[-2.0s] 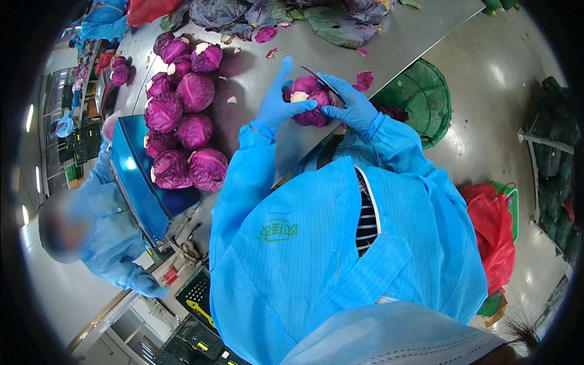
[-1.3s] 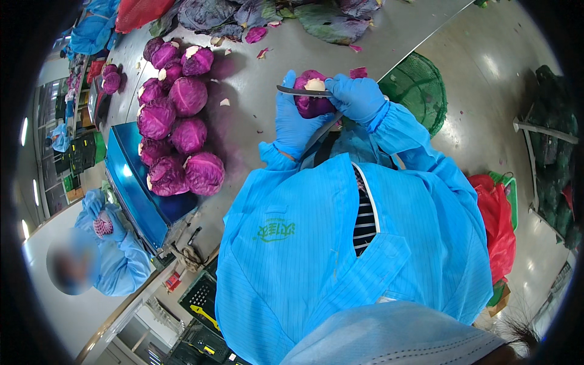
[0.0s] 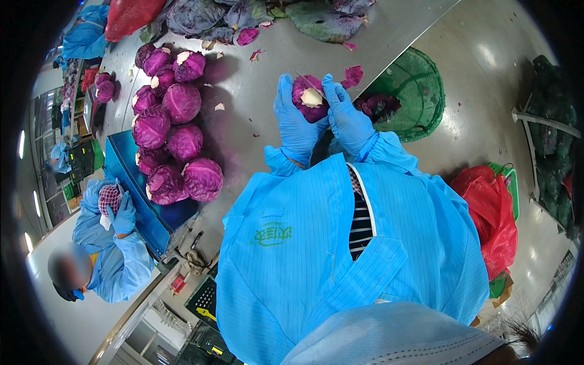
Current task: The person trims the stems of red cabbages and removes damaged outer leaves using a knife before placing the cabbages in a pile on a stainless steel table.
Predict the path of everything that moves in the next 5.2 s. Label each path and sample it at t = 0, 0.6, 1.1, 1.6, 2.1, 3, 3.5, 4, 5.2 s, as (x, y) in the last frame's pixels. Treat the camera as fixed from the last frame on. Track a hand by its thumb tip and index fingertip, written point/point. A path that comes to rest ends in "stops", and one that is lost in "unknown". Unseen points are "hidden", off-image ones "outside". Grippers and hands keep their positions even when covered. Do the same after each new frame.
red cabbage: (310, 98) (310, 97) (315, 98) (306, 103) (318, 98) (321, 98) (334, 122) (329, 106) (337, 124)
curved knife: (318, 89) (319, 88) (326, 85) (319, 69) (400, 53) (334, 81) (398, 56) (352, 88) (365, 53)
torn purple cabbage leaf: hidden hidden hidden (322, 92) (382, 69) hidden hidden hidden hidden
torn purple cabbage leaf: hidden hidden hidden hidden hidden (339, 98) (378, 71) hidden hidden
left hand: (331, 112)/(286, 81) (329, 111)/(287, 80) (338, 116)/(291, 80) (315, 107)/(277, 86) (319, 103)/(296, 78) (332, 111)/(301, 76) (316, 131)/(334, 88) (321, 120)/(316, 79) (323, 132)/(338, 93)
right hand: (333, 115)/(326, 79) (333, 112)/(327, 77) (339, 95)/(326, 75) (323, 87)/(325, 78) (385, 70)/(392, 66) (348, 96)/(346, 88) (382, 80)/(376, 79) (351, 113)/(352, 97) (351, 82)/(346, 82)

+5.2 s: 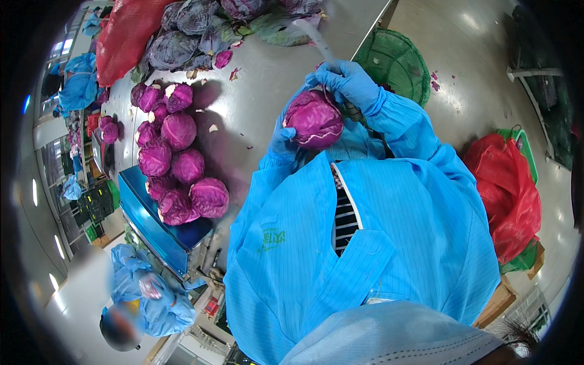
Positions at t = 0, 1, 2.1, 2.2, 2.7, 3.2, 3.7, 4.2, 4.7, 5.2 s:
red cabbage: (314, 120) (293, 101) (291, 101) (286, 97) (278, 106) (279, 113) (284, 112) (285, 109) (288, 106) (291, 105)
curved knife: (322, 46) (296, 87) (289, 97) (290, 114) (353, 45) (290, 84) (296, 90) (289, 100) (297, 96) hidden
left hand: (298, 130)/(310, 90) (285, 106)/(283, 90) (280, 102)/(281, 94) (276, 101)/(281, 92) (253, 113)/(275, 94) (283, 123)/(258, 84) (306, 131)/(260, 90) (305, 122)/(263, 95) (311, 115)/(266, 94) (313, 114)/(266, 93)
right hand: (316, 76)/(313, 79) (315, 110)/(307, 94) (312, 115)/(305, 101) (312, 120)/(307, 107) (352, 63)/(358, 58) (289, 110)/(289, 89) (313, 108)/(303, 90) (309, 115)/(293, 90) (313, 115)/(297, 87) (317, 117)/(300, 83)

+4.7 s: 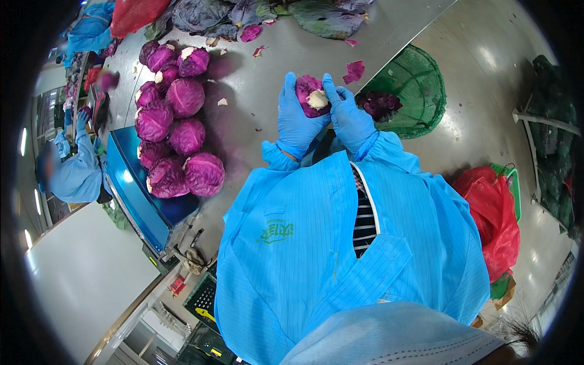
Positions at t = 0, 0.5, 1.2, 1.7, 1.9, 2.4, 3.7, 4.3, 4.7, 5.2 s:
curved knife: (322, 89) hidden hidden (328, 67) (326, 74) (322, 94) (320, 85) (320, 71) (317, 62) (399, 57)
left hand: (334, 110)/(292, 78) (335, 110)/(293, 77) (338, 113)/(291, 78) (336, 115)/(290, 78) (335, 118)/(289, 82) (332, 113)/(289, 82) (335, 111)/(288, 79) (337, 117)/(293, 78) (318, 109)/(286, 85) (312, 93)/(292, 78)
right hand: (332, 111)/(325, 79) (337, 114)/(330, 76) (337, 107)/(326, 75) (337, 87)/(331, 68) (347, 101)/(336, 71) (340, 115)/(326, 82) (337, 105)/(323, 77) (329, 83)/(327, 75) (318, 79)/(319, 75) (391, 75)/(393, 59)

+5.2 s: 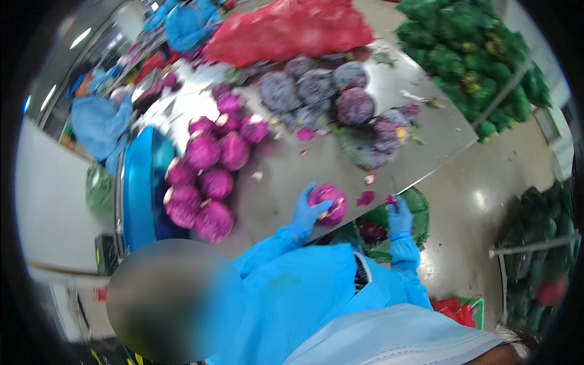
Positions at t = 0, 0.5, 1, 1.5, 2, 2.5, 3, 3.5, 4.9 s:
red cabbage: (327, 204) (321, 206) (326, 207) (327, 209) (322, 209) (327, 207) (334, 209) (337, 212) (339, 209)
curved knife: (394, 192) (344, 190) (334, 190) (333, 190) (351, 203) (348, 192) (357, 186) (366, 179) (355, 205)
left hand: (324, 202)/(312, 186) (326, 207)/(309, 187) (336, 216)/(318, 189) (336, 219)/(319, 190) (325, 215)/(314, 189) (329, 211)/(322, 189) (332, 211)/(332, 192) (332, 215)/(338, 194) (339, 221)/(338, 187)
right hand: (385, 204)/(390, 192) (338, 206)/(341, 198) (337, 210)/(341, 204) (338, 213)/(343, 206) (352, 209)/(349, 205) (349, 208)/(350, 199) (343, 212)/(348, 195) (357, 192)/(352, 198) (353, 216)/(354, 199)

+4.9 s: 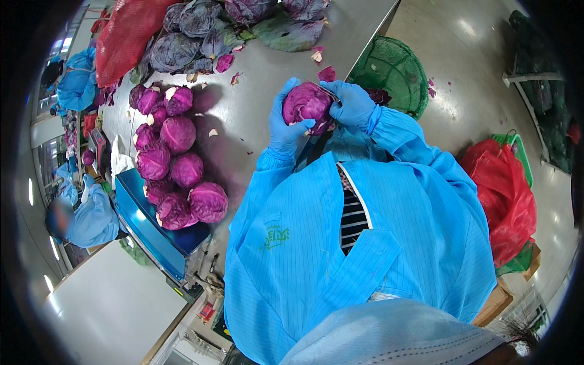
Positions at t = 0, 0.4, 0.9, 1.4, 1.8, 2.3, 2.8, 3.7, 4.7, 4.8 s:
red cabbage: (308, 108) (305, 105) (300, 99) (288, 92) (293, 94) (300, 102) (293, 100) (294, 117) (288, 100) (288, 98)
curved knife: (327, 91) (341, 89) (301, 95) (344, 93) (293, 96) (375, 47) (326, 85) hidden (306, 112) (317, 72)
torn purple cabbage leaf: hidden hidden hidden hidden (304, 108) (359, 64) hidden hidden hidden hidden
curled purple cabbage leaf: hidden hidden hidden hidden hidden hidden hidden hidden (319, 126) (316, 114)
left hand: (315, 122)/(294, 84) (290, 116)/(292, 91) (292, 100)/(290, 89) (271, 89)/(279, 80) (279, 95)/(285, 88) (284, 100)/(293, 85) (314, 100)/(302, 80) (279, 117)/(287, 98) (294, 109)/(274, 79) (295, 109)/(273, 79)
right hand: (331, 104)/(323, 85) (350, 85)/(339, 74) (318, 109)/(305, 91) (336, 93)/(336, 83) (310, 109)/(304, 94) (367, 57)/(372, 54) (313, 85)/(314, 79) (310, 100)/(306, 92) (325, 124)/(317, 120) (317, 109)/(311, 96)

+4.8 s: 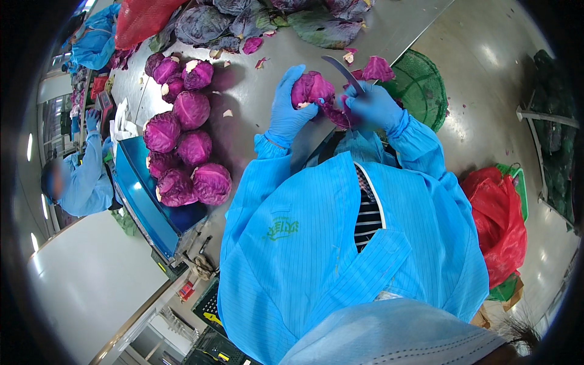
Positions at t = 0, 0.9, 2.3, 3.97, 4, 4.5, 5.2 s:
red cabbage: (312, 93) (299, 94) (299, 101) (358, 138) (358, 139) (363, 133) (310, 100)
curved knife: (347, 74) (338, 84) (313, 76) (355, 120) (355, 121) (414, 118) (396, 96)
left hand: (317, 106)/(301, 71) (304, 116)/(268, 91) (299, 110)/(287, 98) (361, 136)/(368, 119) (362, 137)/(368, 120) (362, 145)/(362, 116) (320, 113)/(285, 79)
right hand: (341, 110)/(336, 96) (340, 102)/(340, 80) (324, 96)/(319, 85) (381, 135)/(371, 114) (382, 136)/(373, 116) (413, 131)/(411, 120) (394, 101)/(392, 85)

